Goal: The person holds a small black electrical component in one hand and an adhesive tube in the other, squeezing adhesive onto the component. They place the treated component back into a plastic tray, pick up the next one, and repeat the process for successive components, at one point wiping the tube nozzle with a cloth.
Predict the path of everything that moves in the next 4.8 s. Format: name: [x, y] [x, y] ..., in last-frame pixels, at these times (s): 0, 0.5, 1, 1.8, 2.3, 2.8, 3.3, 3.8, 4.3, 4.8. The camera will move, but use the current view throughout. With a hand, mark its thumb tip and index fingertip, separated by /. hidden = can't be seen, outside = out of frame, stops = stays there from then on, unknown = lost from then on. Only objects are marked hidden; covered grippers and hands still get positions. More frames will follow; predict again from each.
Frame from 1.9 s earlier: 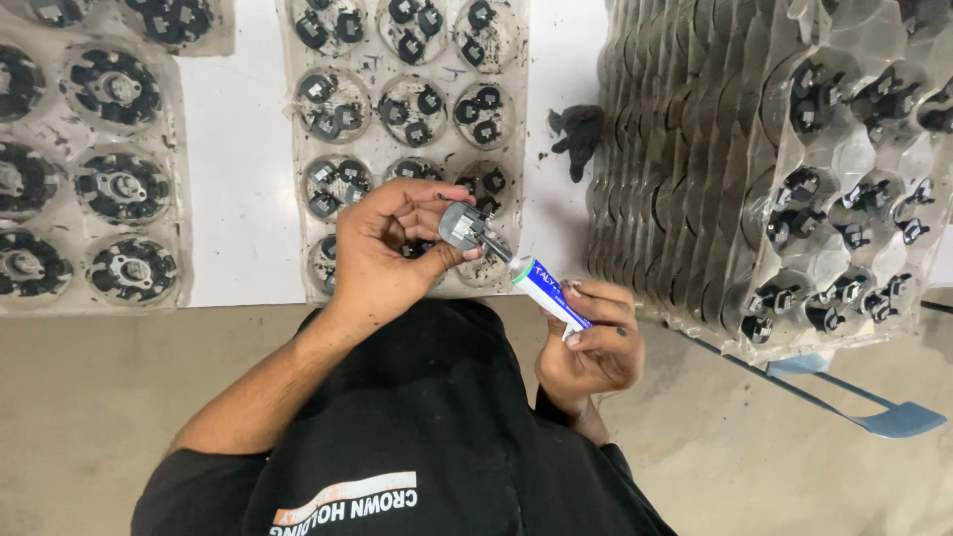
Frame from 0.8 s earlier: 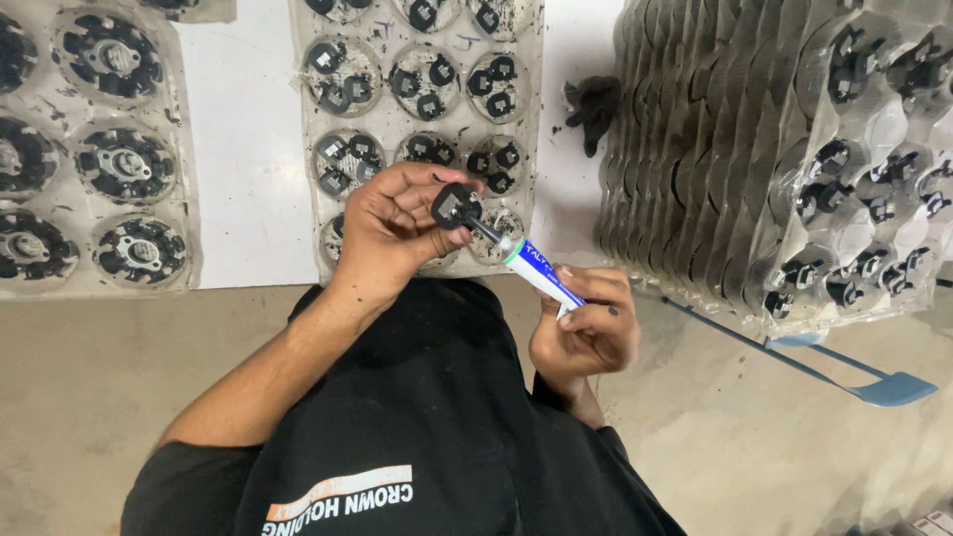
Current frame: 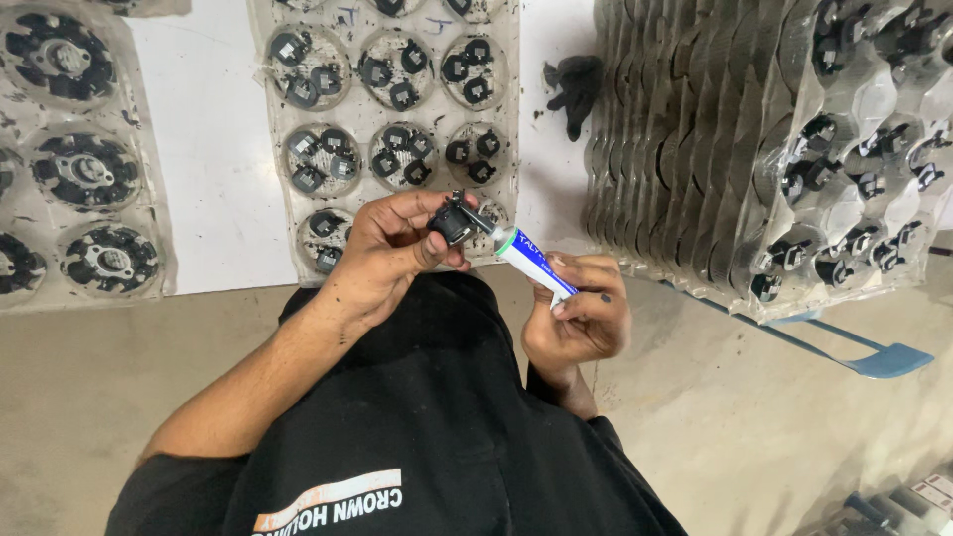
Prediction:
blue and white adhesive tube: [530, 262] [591, 260] [609, 251] [599, 242] [578, 246] [564, 220] [497, 235] [460, 299] [453, 303] [451, 298]
small black electrical component: [453, 222] [473, 22] hidden hidden hidden hidden hidden hidden hidden hidden
small black electrical component: hidden hidden hidden hidden hidden outside [392, 179] [365, 233] [363, 240] [364, 230]
left hand: [439, 236]/[460, 201] [486, 37]/outside [533, 23]/outside [573, 83]/[549, 46] unknown
right hand: [535, 264]/[569, 303] [594, 270]/[623, 300] [610, 261]/[635, 286] [600, 254]/[628, 273] [583, 262]/[610, 277] [569, 235]/[599, 242] [501, 247]/[545, 267] [465, 296]/[505, 338] [476, 297]/[494, 344] [468, 296]/[492, 340]

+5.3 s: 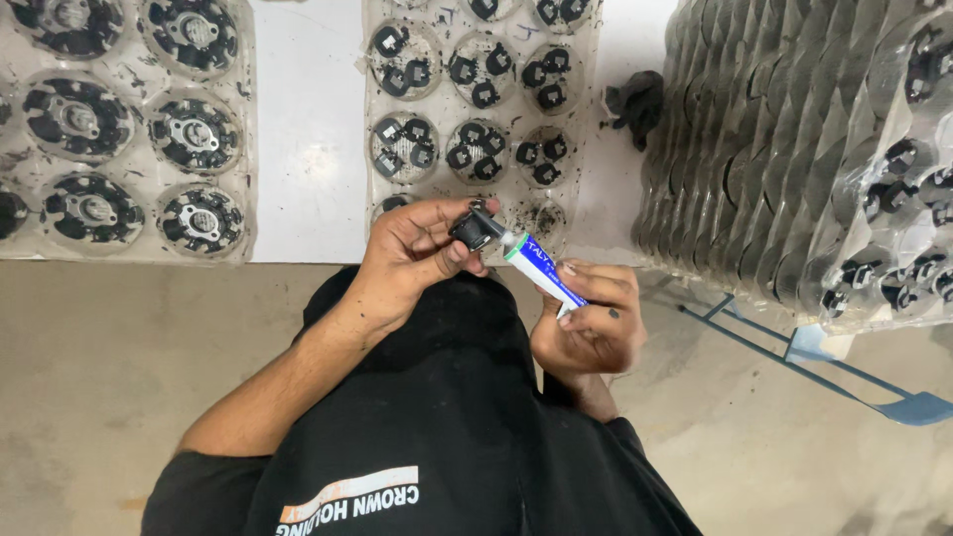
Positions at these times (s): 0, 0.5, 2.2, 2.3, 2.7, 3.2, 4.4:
blue and white adhesive tube: [539, 268] [542, 268] [594, 209] [605, 215] [577, 216] [553, 267] [546, 255]
small black electrical component: hidden hidden hidden outside [448, 91] [463, 189] [476, 199]
right hand: [551, 269]/[581, 317] [549, 269]/[576, 313] [600, 224]/[631, 246] [610, 224]/[640, 245] [580, 237]/[620, 241] [557, 267]/[594, 312] [554, 259]/[586, 295]

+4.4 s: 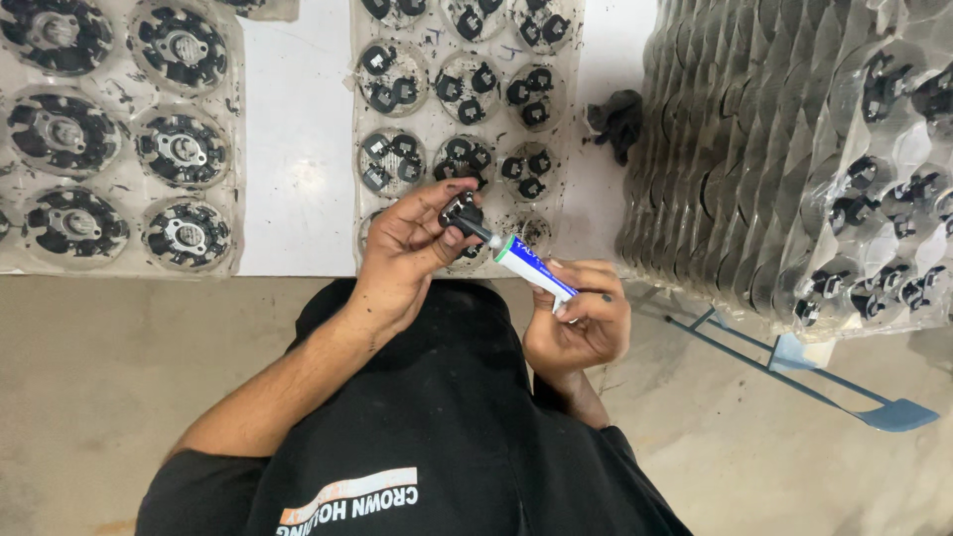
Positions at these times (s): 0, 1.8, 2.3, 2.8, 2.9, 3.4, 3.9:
blue and white adhesive tube: [530, 266] [575, 234] [591, 227] [581, 237] [584, 232] [537, 248] [515, 279]
small black electrical component: hidden hidden hidden hidden outside [436, 168] [433, 207]
right hand: [539, 271]/[570, 306] [579, 247]/[607, 266] [592, 238]/[618, 256] [584, 249]/[611, 269] [586, 248]/[612, 264] [541, 258]/[580, 279] [524, 277]/[553, 320]

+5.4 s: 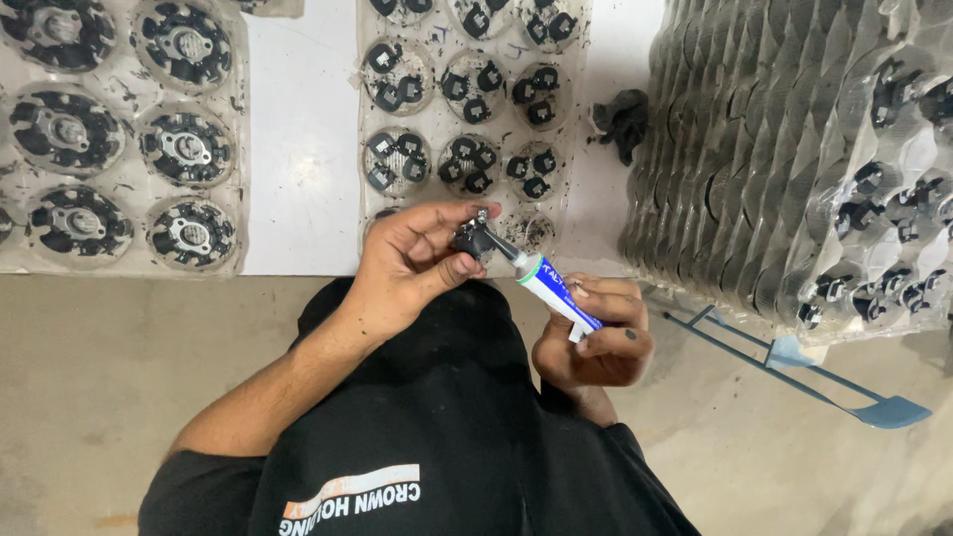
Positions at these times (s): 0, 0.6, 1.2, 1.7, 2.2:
blue and white adhesive tube: [552, 290] [545, 274] [574, 254] [573, 245] [593, 244]
small black electrical component: [474, 237] [469, 225] outside outside outside
left hand: [471, 260]/[478, 211] [463, 247]/[488, 209] outside outside outside
right hand: [557, 290]/[594, 329] [550, 272]/[584, 321] [574, 259]/[609, 292] [577, 255]/[606, 282] [593, 253]/[623, 281]

